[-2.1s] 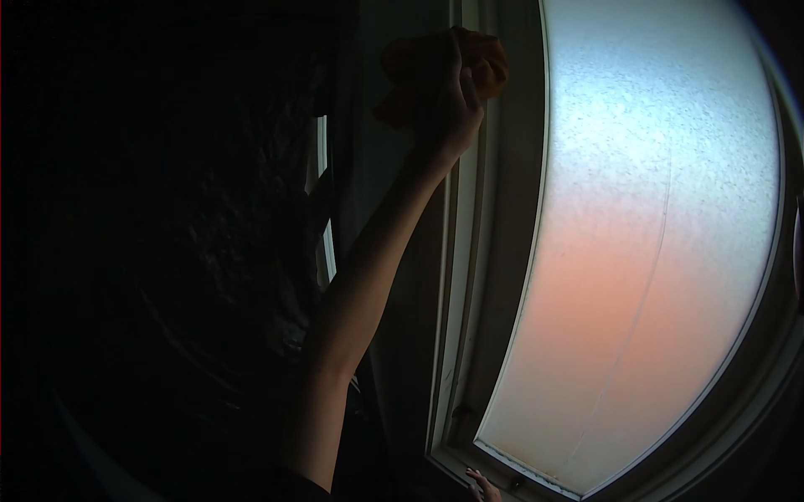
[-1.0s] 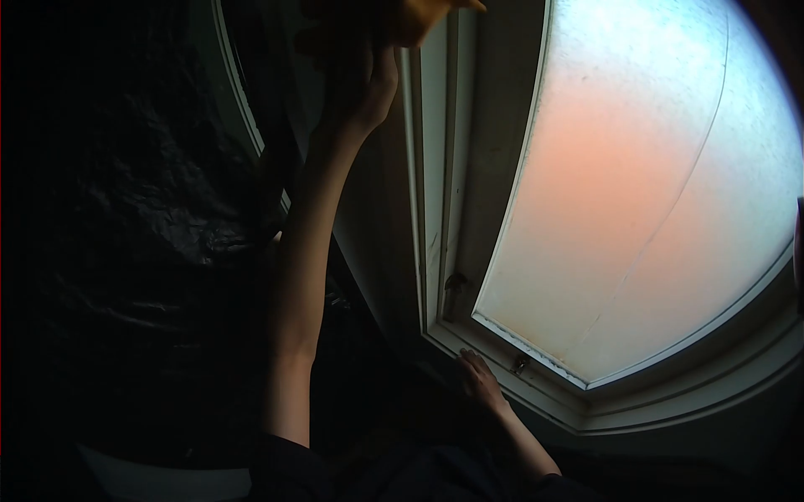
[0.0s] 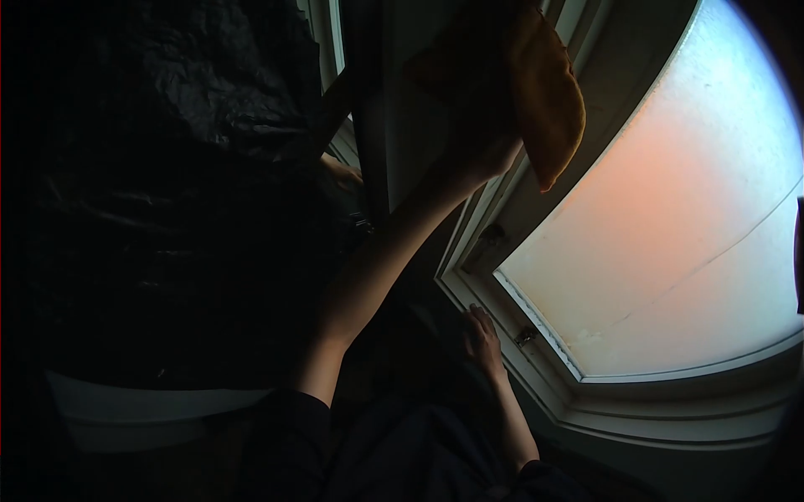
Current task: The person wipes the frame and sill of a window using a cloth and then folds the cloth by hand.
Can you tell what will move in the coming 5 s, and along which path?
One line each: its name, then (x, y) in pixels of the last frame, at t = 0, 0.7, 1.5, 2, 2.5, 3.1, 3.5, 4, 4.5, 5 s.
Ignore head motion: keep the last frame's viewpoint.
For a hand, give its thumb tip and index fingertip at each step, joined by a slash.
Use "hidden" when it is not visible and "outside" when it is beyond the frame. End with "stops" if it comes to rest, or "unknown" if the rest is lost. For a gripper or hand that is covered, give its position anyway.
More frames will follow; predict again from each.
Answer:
orange cloth: (525, 85) (480, 172) (444, 248) (432, 285) hidden hidden hidden hidden outside (529, 35)
left hand: (534, 88)/(508, 29) (504, 183)/(488, 135) (443, 235)/(445, 225) (432, 267)/(435, 267) unknown

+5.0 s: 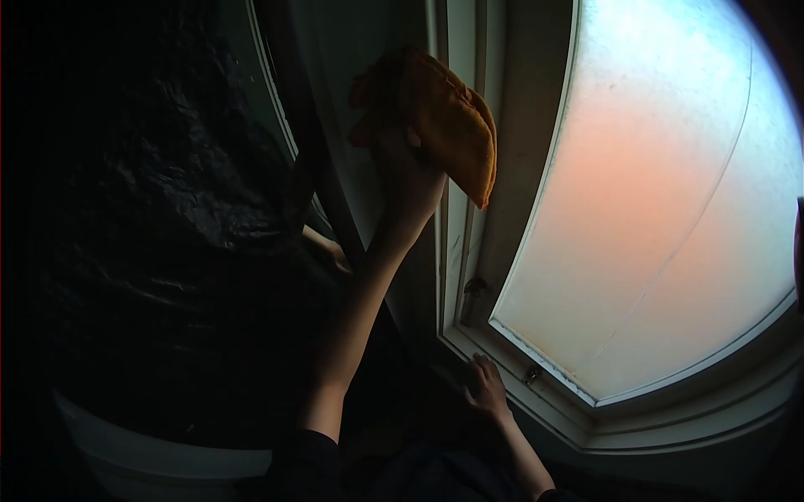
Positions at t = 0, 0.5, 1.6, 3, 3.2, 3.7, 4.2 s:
orange cloth: (435, 115) (441, 226) hidden hidden (510, 125) (447, 312) (478, 382)
left hand: (467, 141)/(423, 90) (463, 238)/(432, 204) unknown

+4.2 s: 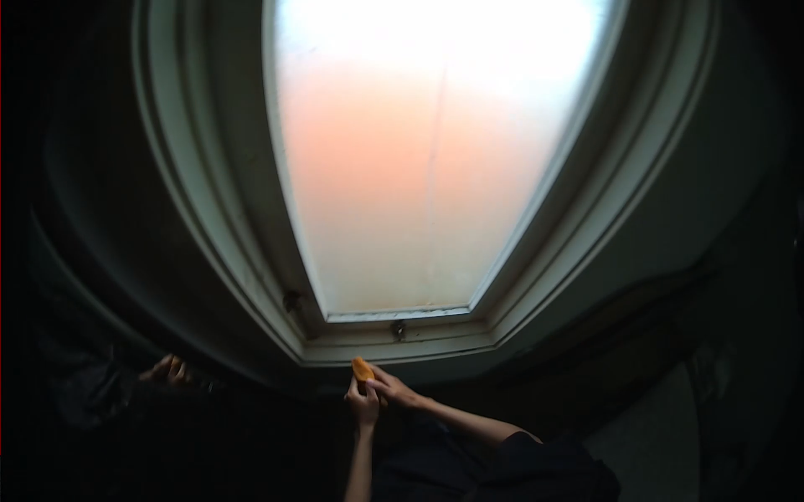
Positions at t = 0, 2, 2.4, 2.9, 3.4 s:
orange cloth: (363, 371) (740, 68) (721, 130) (692, 139) (634, 216)
left hand: (367, 379)/(361, 373) (382, 375)/(379, 358) stops

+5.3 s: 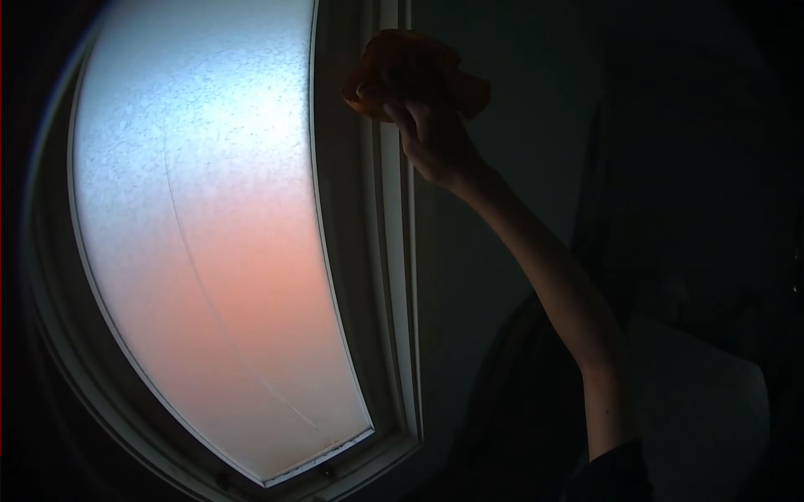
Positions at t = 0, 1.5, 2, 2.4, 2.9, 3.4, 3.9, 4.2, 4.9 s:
orange cloth: hidden (426, 364) (429, 411) (427, 334) (401, 215) (366, 41) (417, 90) (422, 136) (422, 262)

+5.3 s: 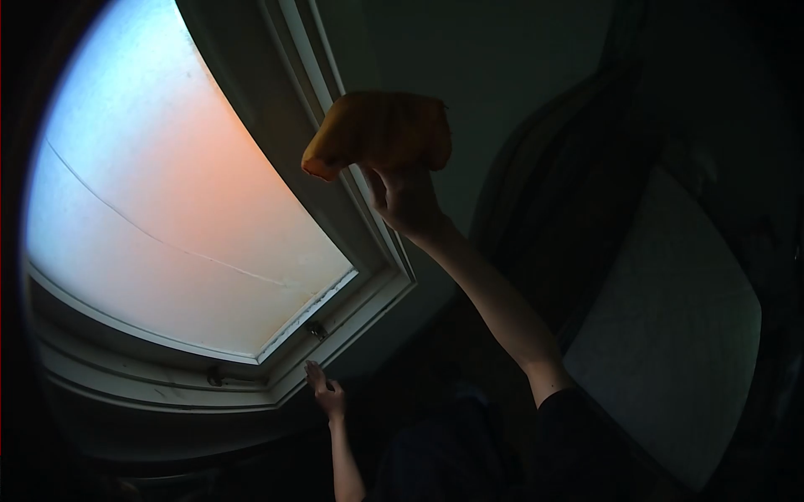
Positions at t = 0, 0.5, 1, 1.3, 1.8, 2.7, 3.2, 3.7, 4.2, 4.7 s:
orange cloth: (379, 132) (408, 225) (425, 265) (427, 324) (272, 359) (293, 359) (303, 367) (319, 340) (351, 311) (378, 289)
right hand: (358, 166)/(356, 156) (394, 247)/(394, 244) (419, 282)/(420, 281) (434, 313)/(428, 319) (281, 382)/(265, 374) (296, 381)/(287, 381) (312, 379)/(299, 379) (328, 358)/(316, 359) (355, 331)/(348, 328) (370, 308)/(362, 300)

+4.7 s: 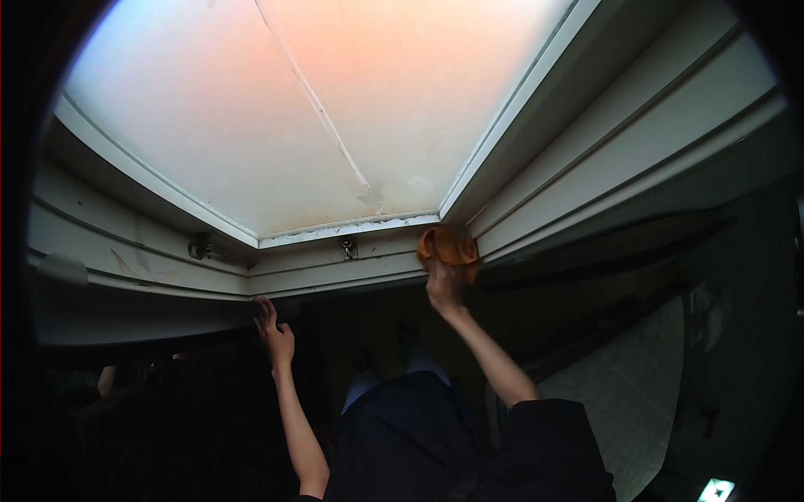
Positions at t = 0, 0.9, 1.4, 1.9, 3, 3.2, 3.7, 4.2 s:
orange cloth: (447, 250) (292, 280) (272, 277) (295, 273) (406, 255) (432, 249) (423, 265) (333, 275)
left hand: (278, 325)/(264, 294) (278, 327)/(268, 302) (282, 326)/(276, 309) (277, 326)/(264, 299) stops
right hand: (425, 263)/(422, 249) (287, 303)/(279, 293) (279, 304)/(263, 297) (296, 296)/(283, 285) (399, 279)/(388, 266) (419, 275)/(409, 262) (421, 282)/(410, 271) (326, 299)/(314, 283)

